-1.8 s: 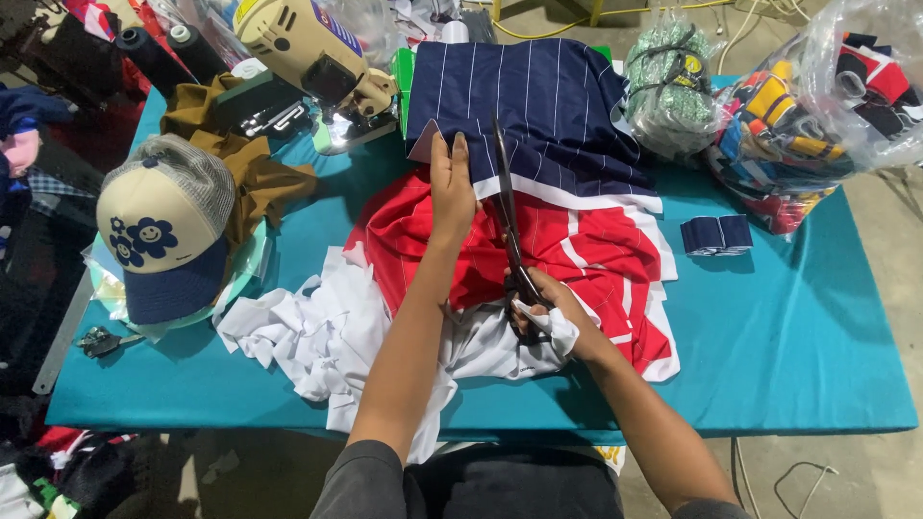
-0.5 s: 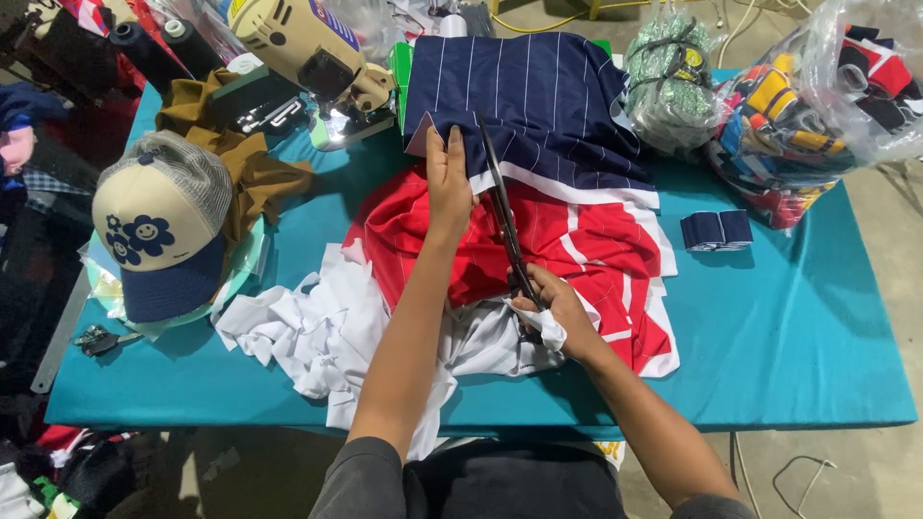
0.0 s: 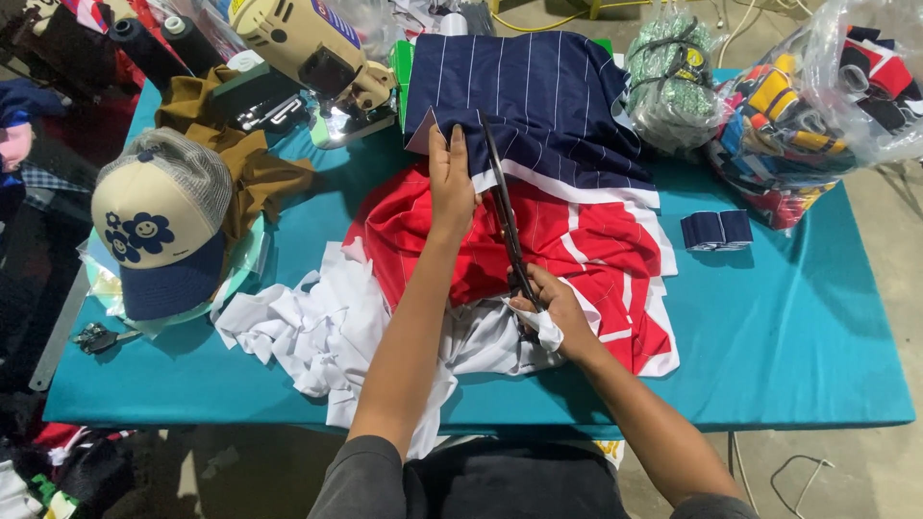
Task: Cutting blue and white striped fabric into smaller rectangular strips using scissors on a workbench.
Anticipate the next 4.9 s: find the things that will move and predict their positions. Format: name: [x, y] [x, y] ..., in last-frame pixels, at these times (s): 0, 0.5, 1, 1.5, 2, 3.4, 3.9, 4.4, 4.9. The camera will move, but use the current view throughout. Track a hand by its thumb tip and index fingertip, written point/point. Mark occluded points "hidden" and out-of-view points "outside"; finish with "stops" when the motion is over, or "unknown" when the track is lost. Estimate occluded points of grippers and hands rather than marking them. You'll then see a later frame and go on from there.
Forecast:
large black tailor scissors: [511, 242] [512, 245] [508, 242] [509, 243] [510, 242] [514, 240] [515, 240] [524, 256] [537, 282]
left hand: [452, 135]/[464, 132] [453, 138]/[461, 132] [444, 138]/[443, 120] [446, 135]/[442, 120] [453, 137]/[456, 124] [458, 140]/[462, 132] [459, 140]/[465, 133] [427, 126]/[430, 122] [463, 130]/[460, 125]
right hand: [509, 299]/[508, 266] [524, 301]/[511, 283] [517, 304]/[511, 272] [515, 305]/[511, 266] [516, 304]/[511, 267] [513, 299]/[512, 266] [512, 297]/[513, 265] [541, 319]/[536, 275] [588, 306]/[580, 263]

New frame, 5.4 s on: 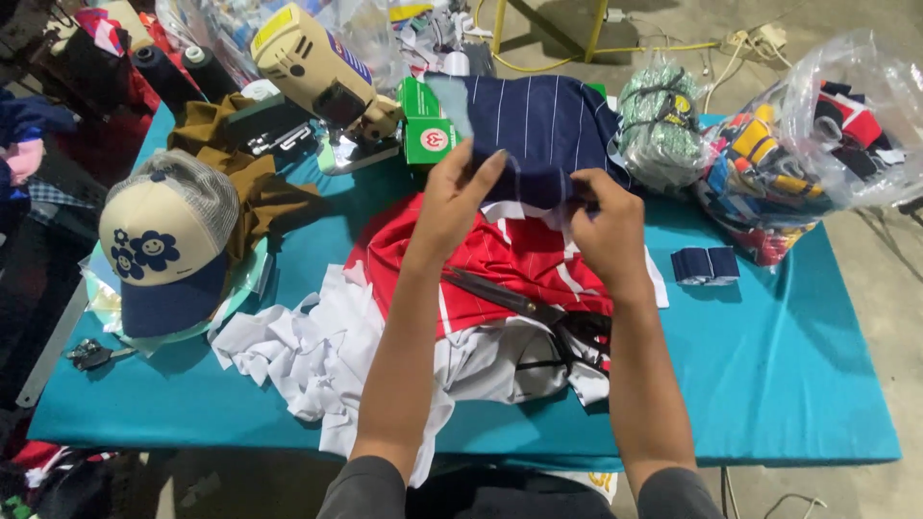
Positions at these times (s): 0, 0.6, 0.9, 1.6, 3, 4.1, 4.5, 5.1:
navy fabric with white pinstripes: [534, 138] [536, 159] [530, 159] [532, 157] [530, 150] [529, 148] [530, 145] [525, 156]
left hand: [500, 157]/[504, 140] [497, 197]/[507, 206] [497, 187]/[509, 169] [508, 200]/[509, 144] [500, 196]/[521, 186] [497, 175]/[496, 180] [474, 145]/[474, 177] [461, 201]/[450, 218]
right hand: [580, 208]/[567, 182] [599, 256]/[596, 263] [595, 183]/[590, 210] [615, 178]/[605, 182] [529, 243]/[530, 221] [565, 209]/[553, 197] [560, 246]/[545, 234] [585, 244]/[559, 231]

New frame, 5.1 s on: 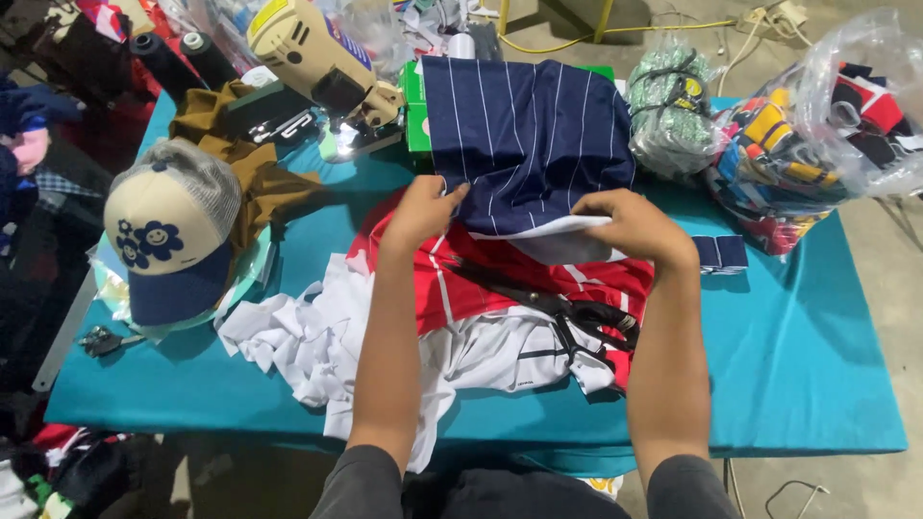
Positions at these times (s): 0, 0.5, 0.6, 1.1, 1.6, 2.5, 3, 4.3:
navy fabric with white pinstripes: [531, 147] [545, 111] [530, 138] [534, 151] [533, 147] [526, 140] [527, 139] [535, 137]
large black tailor scissors: [545, 301] [545, 301] [545, 301] [550, 304] [548, 300] [592, 320] [561, 324] [535, 280]
left hand: [465, 192]/[454, 210] [499, 135]/[503, 116] [495, 176]/[496, 163] [481, 186]/[484, 182] [464, 175]/[471, 177] [446, 166]/[453, 171] [471, 168]/[479, 165] [485, 166]/[491, 155]
right hand: [591, 238]/[565, 225] [667, 145]/[628, 132] [628, 189]/[599, 182] [594, 353]/[594, 326] [590, 357]/[592, 317] [620, 349]/[605, 316] [578, 370]/[559, 351] [548, 332]/[530, 292]

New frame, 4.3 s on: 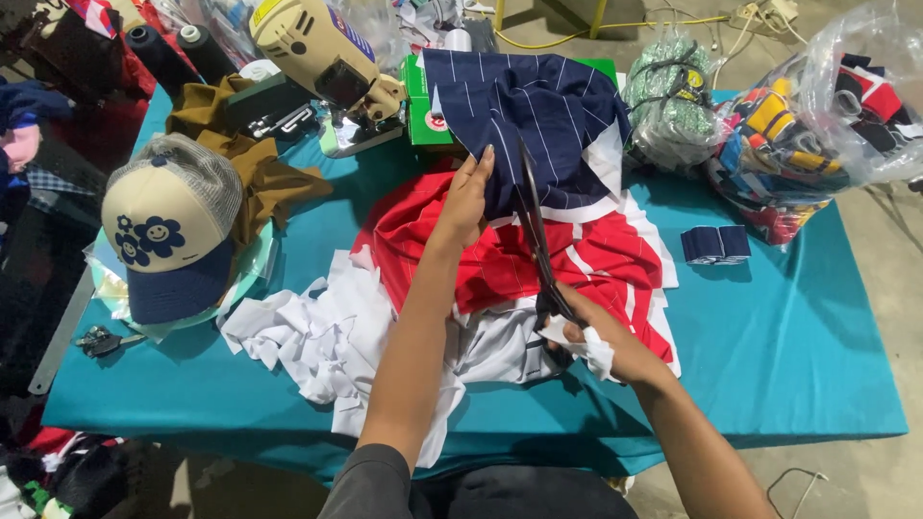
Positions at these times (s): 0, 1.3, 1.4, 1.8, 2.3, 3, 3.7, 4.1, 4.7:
large black tailor scissors: [544, 268] [532, 241] [532, 242] [535, 242] [535, 242] [536, 242] [548, 232] stops
left hand: [486, 158]/[491, 148] [488, 154]/[492, 133] [488, 155]/[494, 134] [488, 156]/[492, 134] [488, 156]/[489, 134] [489, 161]/[489, 139] [524, 167]/[528, 143] stops
right hand: [555, 321]/[535, 283] [525, 308]/[531, 264] [524, 308]/[530, 265] [524, 305]/[530, 262] [526, 307]/[536, 260] [526, 310]/[535, 256] [545, 305]/[539, 289] [536, 297]/[539, 281] [542, 302]/[542, 273]

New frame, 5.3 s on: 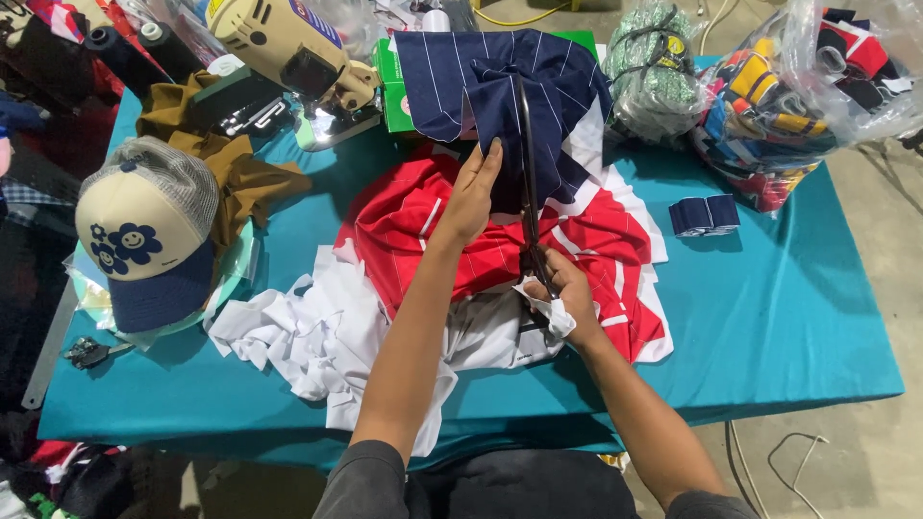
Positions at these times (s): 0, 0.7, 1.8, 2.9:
large black tailor scissors: [529, 215] [529, 216] [532, 282] [535, 286]
left hand: [496, 149]/[505, 126] [494, 151]/[502, 127] [434, 128]/[441, 117] [488, 161]/[524, 189]
right hand: [520, 281]/[523, 259] [516, 279]/[520, 261] [591, 329]/[571, 280] [557, 216]/[556, 186]

